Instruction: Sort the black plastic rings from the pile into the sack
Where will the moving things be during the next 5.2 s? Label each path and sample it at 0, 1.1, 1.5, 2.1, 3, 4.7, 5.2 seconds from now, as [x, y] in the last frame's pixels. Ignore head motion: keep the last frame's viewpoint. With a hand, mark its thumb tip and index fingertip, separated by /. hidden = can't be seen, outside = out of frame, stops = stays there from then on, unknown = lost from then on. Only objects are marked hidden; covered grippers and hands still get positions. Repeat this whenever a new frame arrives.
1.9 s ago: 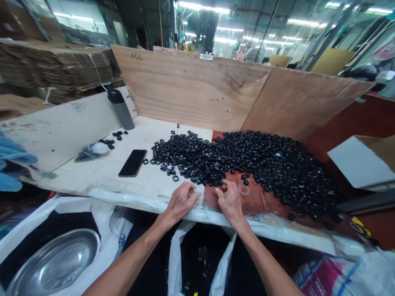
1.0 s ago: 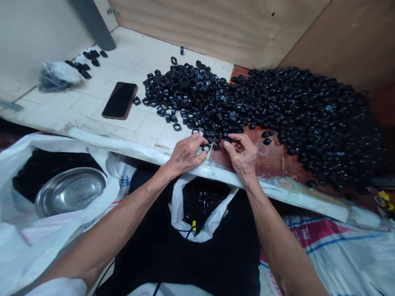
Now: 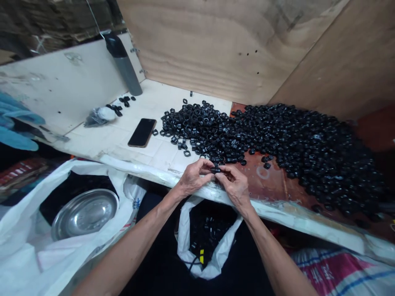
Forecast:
black plastic ring: [214, 170] hidden hidden [213, 196] hidden hidden hidden

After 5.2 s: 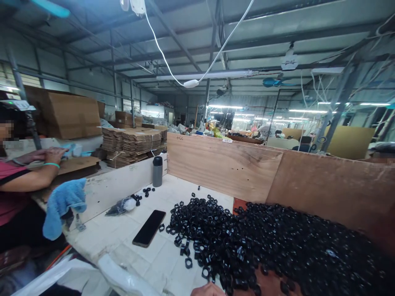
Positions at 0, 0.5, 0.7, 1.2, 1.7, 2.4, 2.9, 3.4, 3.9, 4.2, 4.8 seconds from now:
black plastic ring: outside outside [226, 295] outside hidden hidden hidden hidden hidden hidden hidden
black plastic ring: hidden hidden hidden hidden [213, 281] outside [223, 292] [223, 293] [223, 295] outside [221, 293]

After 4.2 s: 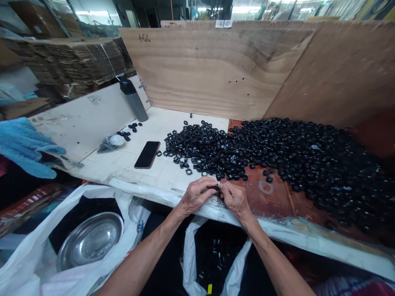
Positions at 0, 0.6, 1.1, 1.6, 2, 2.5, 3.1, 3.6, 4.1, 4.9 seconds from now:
black plastic ring: [217, 188] [215, 185] [216, 204] [214, 207] [214, 218] hidden hidden hidden hidden hidden
black plastic ring: hidden hidden hidden hidden hidden [221, 178] [211, 186] [214, 188] stops
left hand: [215, 190]/[218, 185] [213, 188]/[216, 183] [210, 208]/[220, 203] [209, 212]/[215, 207] [212, 225]/[217, 222] [217, 180]/[222, 177] [211, 190]/[215, 182] [213, 192]/[215, 184] [214, 191]/[218, 187] [216, 192]/[219, 187]
right hand: [221, 186]/[220, 194] [218, 190]/[219, 192] [218, 196]/[221, 215] [217, 210]/[216, 218] [217, 216]/[220, 225] [235, 181]/[233, 177] [225, 186]/[225, 180] [220, 189]/[219, 188] [219, 188]/[219, 192] [220, 190]/[222, 178]

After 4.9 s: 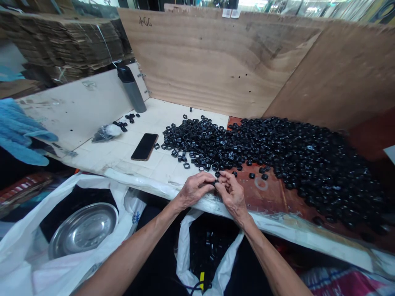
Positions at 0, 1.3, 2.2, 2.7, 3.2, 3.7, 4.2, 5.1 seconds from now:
right hand: [218, 184]/[220, 173] [216, 181]/[216, 189] [214, 184]/[210, 181] [214, 183]/[212, 178] [215, 184]/[213, 185] [216, 187]/[215, 183] [215, 184]/[214, 185] [217, 179]/[214, 187]

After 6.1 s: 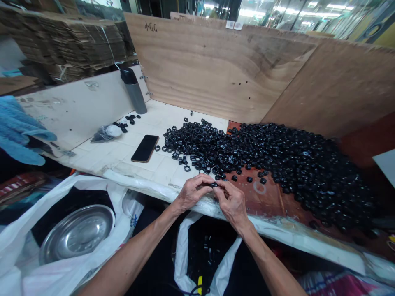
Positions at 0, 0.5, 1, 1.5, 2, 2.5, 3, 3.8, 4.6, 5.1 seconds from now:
black plastic ring: [214, 185] [213, 184] [213, 184] [213, 187] [218, 197] [220, 201] [217, 211] hidden hidden hidden
left hand: [212, 188]/[214, 184] [212, 188]/[214, 184] [211, 187]/[213, 183] [213, 190]/[215, 186] [219, 200]/[217, 196] [221, 206]/[221, 201] [213, 215]/[220, 209] [216, 209]/[214, 209] [217, 192]/[216, 185] [205, 187]/[210, 180]
right hand: [217, 187]/[214, 184] [217, 187]/[214, 186] [215, 192]/[215, 189] [218, 187]/[215, 190] [223, 196]/[219, 198] [223, 203]/[220, 201] [220, 205]/[220, 217] [227, 188]/[226, 181] [220, 186]/[217, 185] [218, 181]/[215, 177]

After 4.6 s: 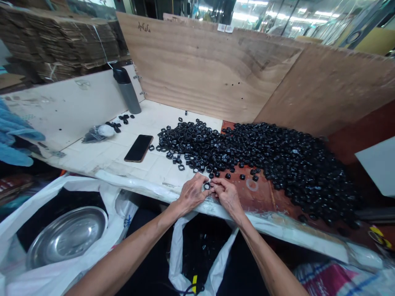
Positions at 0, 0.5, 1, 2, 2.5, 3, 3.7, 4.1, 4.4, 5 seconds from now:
black plastic ring: [207, 187] [200, 183] [203, 182] [204, 181] [203, 183] [202, 186] [203, 182] [204, 182] [204, 186] [205, 213]
left hand: [211, 190]/[210, 183] [199, 185]/[204, 178] [204, 187]/[202, 178] [204, 188]/[205, 182] unknown

